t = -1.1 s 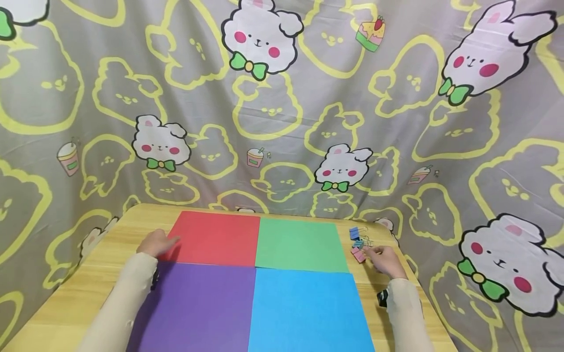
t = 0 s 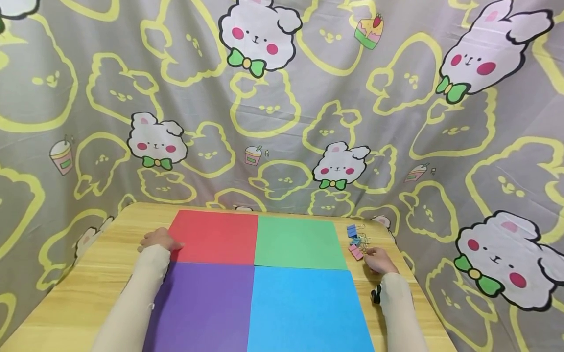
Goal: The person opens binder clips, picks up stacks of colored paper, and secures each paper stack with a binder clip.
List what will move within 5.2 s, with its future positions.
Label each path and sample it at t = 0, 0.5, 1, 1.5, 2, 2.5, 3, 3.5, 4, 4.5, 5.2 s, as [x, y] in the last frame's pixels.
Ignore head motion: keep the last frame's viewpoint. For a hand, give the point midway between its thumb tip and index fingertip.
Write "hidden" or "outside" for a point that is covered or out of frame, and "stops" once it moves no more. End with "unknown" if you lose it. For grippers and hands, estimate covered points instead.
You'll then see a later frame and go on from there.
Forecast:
red paper stack: [213, 237] [214, 236] [213, 236] [214, 237] [213, 238] [212, 238] [210, 235] [209, 230] [216, 228] [224, 227] [231, 224]
pink binder clip: [355, 252] [352, 250] [350, 251] [359, 255] [363, 259] [361, 258] [353, 259] [347, 251] [343, 243] [344, 239] [340, 235]
left hand: [170, 245] [171, 246] [172, 245] [168, 242] [168, 245] [165, 244] [167, 242] [164, 242] [168, 242] [175, 240] [180, 234]
right hand: [368, 257] [362, 255] [361, 254] [364, 256] [369, 252] [371, 253] [363, 255] [358, 248] [355, 241] [354, 238] [349, 235]

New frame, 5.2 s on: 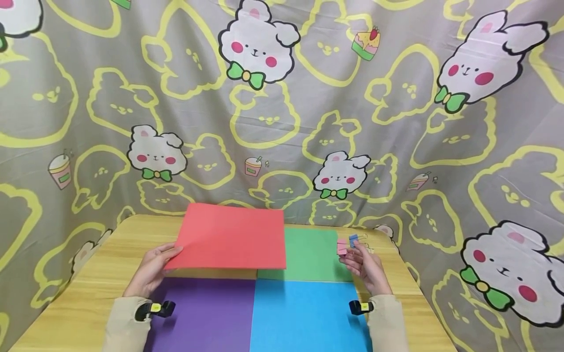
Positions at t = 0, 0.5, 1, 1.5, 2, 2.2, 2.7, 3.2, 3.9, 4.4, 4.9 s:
red paper stack: [231, 237] [234, 237] [237, 236] [239, 236] [241, 238] [241, 238] [242, 237] [242, 237] [245, 239] stops
pink binder clip: [342, 246] [340, 246] [337, 247] [336, 246] [336, 247] [335, 247] [333, 247] stops
left hand: [179, 247] [183, 247] [184, 246] [186, 245] [188, 245] [188, 245] [189, 245] [189, 244] [191, 245] stops

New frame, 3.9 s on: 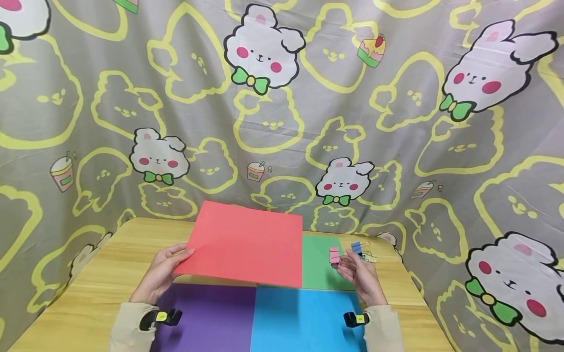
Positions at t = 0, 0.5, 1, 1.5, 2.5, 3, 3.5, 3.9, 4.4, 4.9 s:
red paper stack: [246, 244] [247, 245] [248, 246] [250, 246] [252, 247] [254, 248] [256, 249] [257, 250] stops
pink binder clip: [334, 255] [333, 255] [332, 254] [330, 255] [325, 255] [321, 252] [319, 252] [318, 251] [316, 252] [313, 252]
left hand: [192, 250] [193, 250] [195, 250] [197, 251] [199, 251] [202, 252] [203, 252] [203, 252] [207, 254] [209, 254]
right hand: [345, 255] [344, 255] [343, 255] [341, 255] [336, 255] [332, 254] [330, 253] [328, 253] stops

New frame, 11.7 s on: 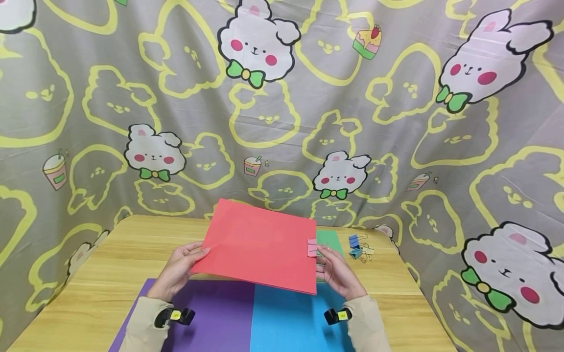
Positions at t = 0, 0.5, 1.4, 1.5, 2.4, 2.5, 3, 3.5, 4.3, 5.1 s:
red paper stack: [261, 245] [262, 246] [262, 249] [262, 250] [262, 253] [262, 254] [256, 248] [238, 239] [212, 242] [209, 250]
pink binder clip: [312, 247] [313, 248] [314, 249] [314, 249] [313, 252] [313, 252] [306, 243] [287, 233] [258, 232] [253, 241]
left hand: [209, 250] [209, 250] [211, 251] [212, 251] [211, 252] [211, 253] [204, 248] [189, 239] [166, 244] [163, 247]
right hand: [316, 248] [316, 250] [310, 253] [310, 253] [309, 254] [309, 255] [302, 247] [285, 237] [256, 235] [252, 245]

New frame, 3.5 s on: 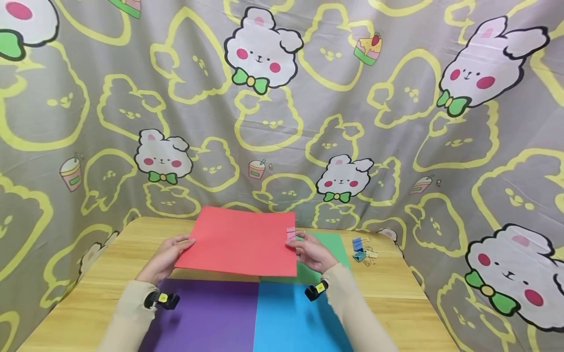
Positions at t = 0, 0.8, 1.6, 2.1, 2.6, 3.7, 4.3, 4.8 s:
red paper stack: [242, 241] [217, 243] [214, 251] stops
pink binder clip: [291, 235] [262, 234] [257, 243] stops
left hand: [195, 240] [172, 244] [169, 248] [169, 249] [165, 249] unknown
right hand: [289, 239] [260, 237] [256, 247] [261, 243] [262, 244] [326, 248] [373, 259] [375, 262]

